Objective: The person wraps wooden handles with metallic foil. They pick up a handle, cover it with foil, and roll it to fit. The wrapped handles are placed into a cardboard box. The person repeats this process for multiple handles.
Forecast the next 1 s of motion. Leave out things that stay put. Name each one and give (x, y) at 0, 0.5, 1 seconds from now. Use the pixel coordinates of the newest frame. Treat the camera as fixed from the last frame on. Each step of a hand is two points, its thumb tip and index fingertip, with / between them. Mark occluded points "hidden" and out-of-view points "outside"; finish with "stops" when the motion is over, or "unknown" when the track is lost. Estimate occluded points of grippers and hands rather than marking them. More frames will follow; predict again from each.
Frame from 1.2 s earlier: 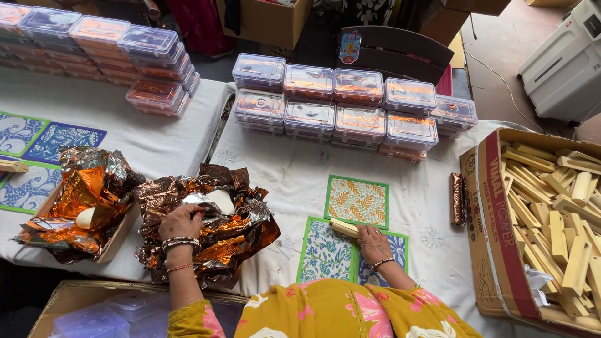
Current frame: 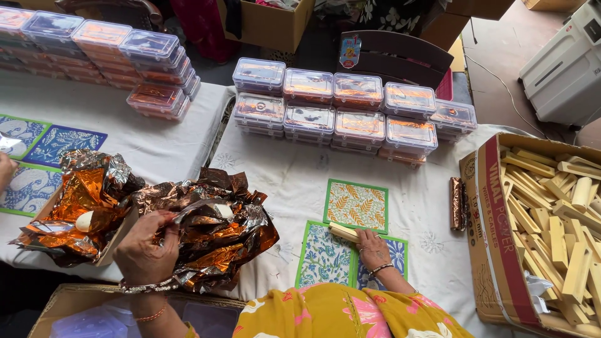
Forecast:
copper and silver foil sheet: (194, 212) (297, 197) (313, 237)
left hand: (171, 219)/(170, 216) (308, 203)/(308, 197) (333, 232)/(337, 205)

